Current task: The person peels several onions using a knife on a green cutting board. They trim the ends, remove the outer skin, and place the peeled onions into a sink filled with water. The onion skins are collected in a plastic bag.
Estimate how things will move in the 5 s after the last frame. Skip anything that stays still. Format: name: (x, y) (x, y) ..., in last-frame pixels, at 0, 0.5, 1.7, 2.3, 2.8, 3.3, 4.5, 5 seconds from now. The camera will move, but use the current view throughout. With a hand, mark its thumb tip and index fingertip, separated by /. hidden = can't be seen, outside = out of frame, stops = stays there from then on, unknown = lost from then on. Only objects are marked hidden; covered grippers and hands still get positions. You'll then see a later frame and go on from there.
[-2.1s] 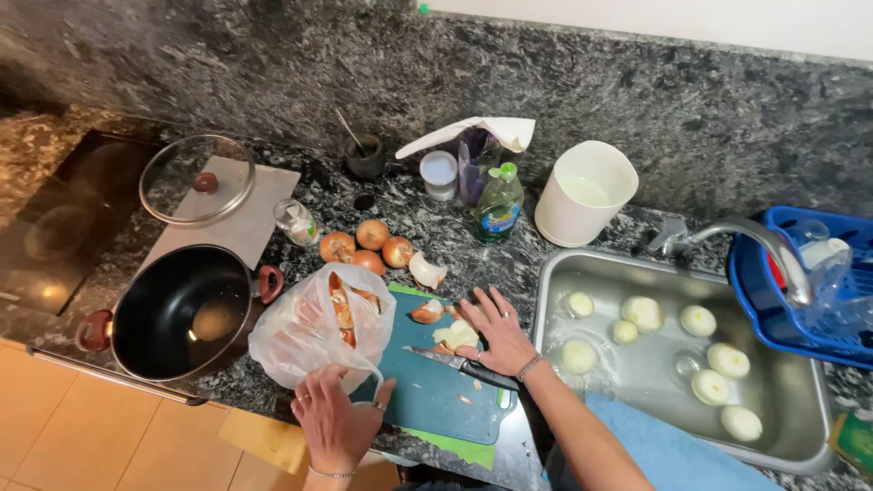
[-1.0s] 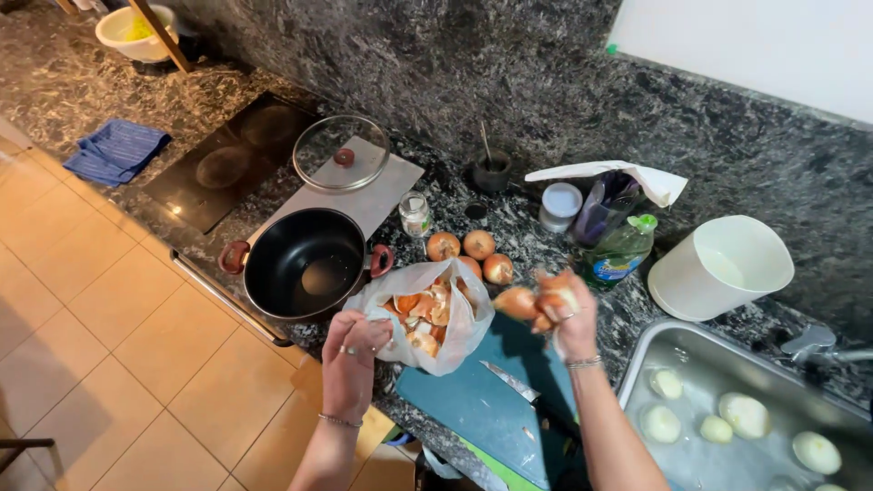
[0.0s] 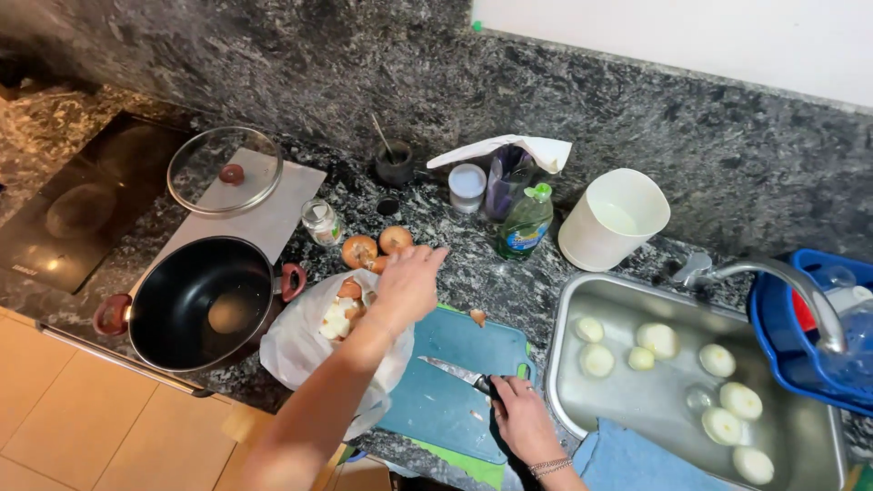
black-handled knife: (473, 378) (520, 384) (499, 378) (495, 379) (496, 380) (490, 365) (504, 408) (500, 386)
onion: (428, 264) (438, 264) (473, 364) (476, 371) (475, 369) (476, 370) (463, 358) (467, 370)
left hand: (421, 283)/(444, 247) (440, 290)/(442, 285) (487, 364)/(458, 366) (484, 387)/(474, 350) (483, 386)/(471, 350) (483, 384)/(470, 350) (476, 370)/(460, 331) (474, 389)/(459, 349)
right hand: (496, 401)/(491, 378) (528, 397)/(525, 384) (509, 410)/(507, 386) (500, 421)/(500, 381) (498, 421)/(499, 382) (494, 404)/(493, 365) (508, 446)/(504, 407) (494, 425)/(496, 384)

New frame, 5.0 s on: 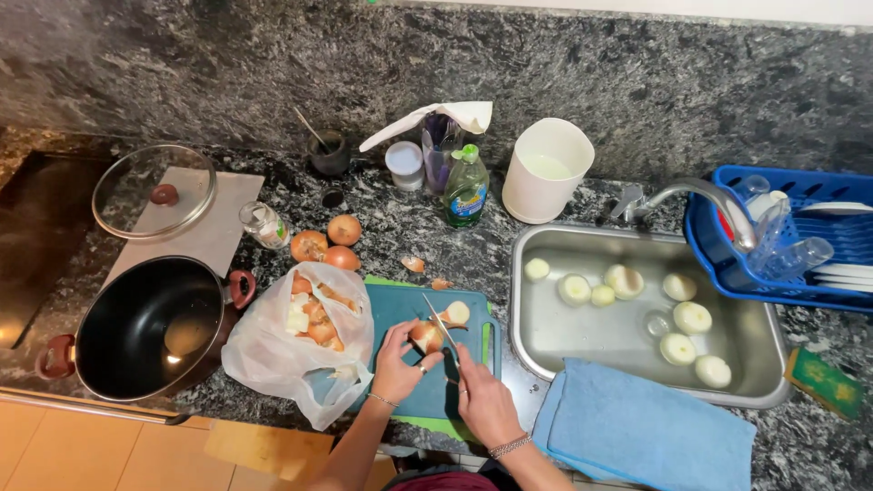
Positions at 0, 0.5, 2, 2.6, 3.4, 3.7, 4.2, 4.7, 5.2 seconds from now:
black-handled knife: (447, 340) (439, 324) (447, 344) (465, 345) (476, 398) stops
onion: (427, 337) (428, 335) (431, 353) (437, 357) (468, 339) (472, 348) (472, 353) (474, 348) (463, 346)
left hand: (438, 354)/(419, 320) (433, 348)/(423, 318) (441, 377)/(429, 344) (452, 368)/(442, 341) (455, 368)/(455, 321) (448, 355)/(451, 338) (432, 370)/(440, 368) (448, 353)/(454, 346) (441, 342)/(439, 344)
right hand: (463, 383)/(458, 345) (459, 372)/(452, 338) (469, 361)/(466, 361) (462, 368)/(461, 375) (460, 357)/(469, 323) (458, 371)/(476, 330) (458, 376)/(475, 329) (458, 372)/(483, 327) (462, 367)/(460, 328)

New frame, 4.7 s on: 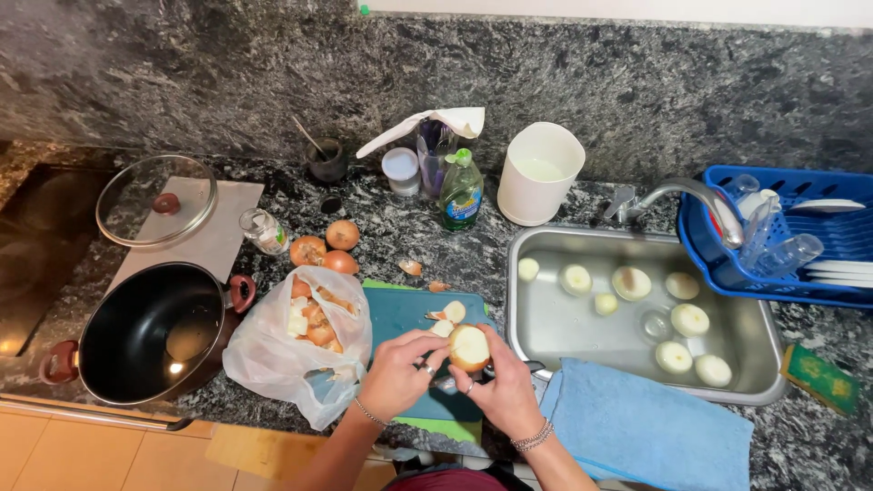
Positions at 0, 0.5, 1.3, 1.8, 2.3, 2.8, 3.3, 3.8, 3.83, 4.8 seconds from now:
onion: (469, 348) (459, 346) (473, 343) (479, 330) (477, 335) (470, 339) (468, 336) (487, 341) (492, 341) (509, 330)
bunch of onion skins and ends: (447, 318) (447, 318) (425, 327) (443, 328) (431, 317) stops
left hand: (444, 352)/(450, 346) (437, 343)/(435, 345) (394, 326)/(396, 325) (434, 333)/(436, 316) (452, 342)/(455, 337) (449, 343)/(443, 343) (454, 331)/(452, 328) (420, 300)/(426, 305) (418, 300)/(423, 304) (484, 339)/(490, 342)
right hand: (454, 371)/(478, 327) (458, 366)/(456, 328) (482, 350)/(469, 325) (496, 324)/(468, 320) (493, 340)/(470, 316) (466, 348)/(461, 322) (465, 350)/(466, 313) (500, 356)/(478, 318) (507, 352)/(483, 318) (528, 331)/(503, 319)

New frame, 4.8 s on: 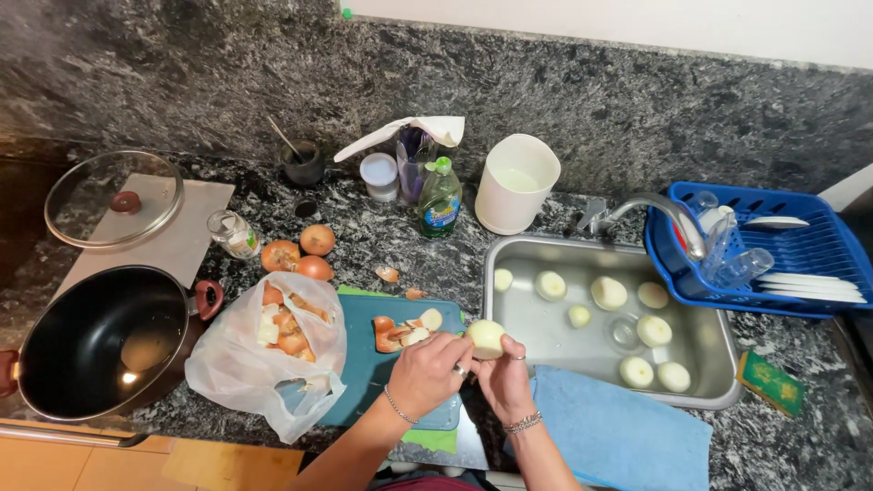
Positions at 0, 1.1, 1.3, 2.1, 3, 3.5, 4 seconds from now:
onion: (484, 338) (484, 348) (481, 344) (473, 357) (469, 353) (467, 350) (469, 364)
left hand: (460, 347)/(466, 350) (461, 348)/(464, 338) (464, 352)/(464, 339) (453, 369)/(463, 342) (446, 355)/(459, 340) (446, 347)/(443, 352) (445, 328)/(450, 333)
right hand: (502, 338)/(478, 327) (502, 330)/(463, 348) (499, 328)/(468, 336) (485, 331)/(460, 362) (483, 327)/(461, 354) (463, 351)/(452, 347) (467, 382)/(454, 360)

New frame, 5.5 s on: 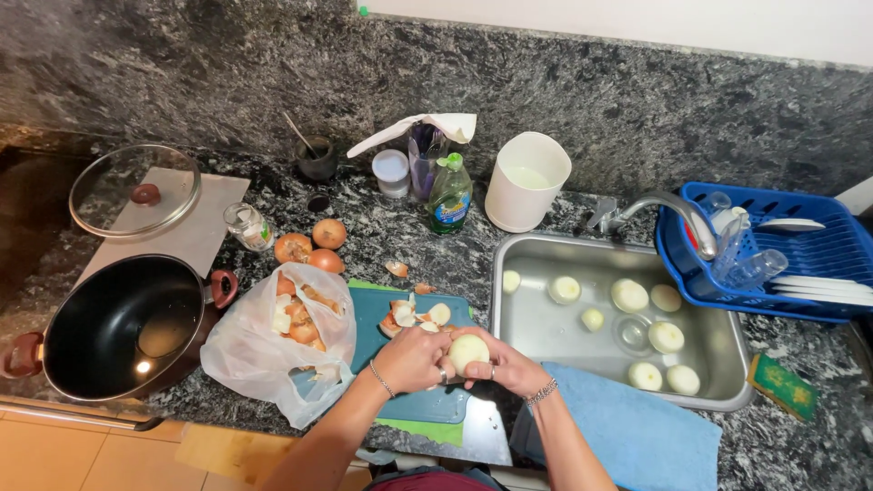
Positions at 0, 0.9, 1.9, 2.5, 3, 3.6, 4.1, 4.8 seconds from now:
onion: (468, 355) (460, 350) (450, 345) (447, 353) (438, 344) (448, 341) (527, 324) (512, 327)
left hand: (446, 361)/(438, 359) (426, 350)/(411, 352) (432, 353)/(425, 350) (415, 323)/(406, 322) (430, 358)/(433, 334) (426, 346)/(419, 348) (405, 330)/(397, 321) (307, 348)/(316, 325)
right hand: (462, 369)/(450, 336) (451, 369)/(461, 334) (447, 365)/(447, 328) (437, 374)/(448, 329) (434, 362)/(436, 321) (442, 348)/(445, 326) (513, 333)/(535, 310) (523, 338)/(526, 312)

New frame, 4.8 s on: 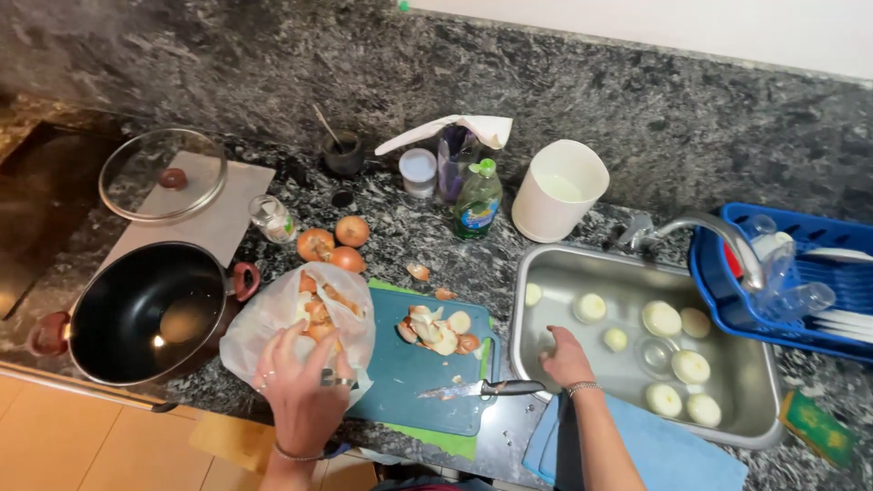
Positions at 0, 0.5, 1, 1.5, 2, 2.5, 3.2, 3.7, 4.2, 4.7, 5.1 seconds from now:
translucent plastic bag: (297, 331) (299, 331) (306, 327) (293, 317) (282, 349) (292, 323) (352, 207) (397, 246) (405, 243) (402, 229) (402, 229)
onion: (352, 230) (352, 230) (352, 230) (352, 230) (352, 230) (352, 230) hidden hidden (346, 222) (302, 223) (406, 361)
bunch of onion skins and ends: (438, 330) (390, 296) (415, 277) (264, 327) hidden hidden hidden hidden hidden hidden hidden
left hand: (329, 358)/(339, 336) (305, 388)/(290, 351) (252, 350)/(261, 339) (231, 357)/(225, 326) (164, 438)/(155, 408) (231, 389)/(237, 347) (322, 54)/(356, 30) (365, 176)/(383, 152) (344, 238)/(340, 212) (309, 243)/(292, 195) (411, 381)/(413, 344)
right hand: (544, 354)/(548, 327) (386, 323)/(395, 266) (424, 287)/(422, 275) (284, 349)/(275, 317) (372, 287)/(357, 267) (297, 355)/(270, 317) (488, 274)/(487, 266) (399, 224)/(394, 223) (412, 260)/(449, 233) (488, 317)/(487, 288) (530, 411)/(524, 392)

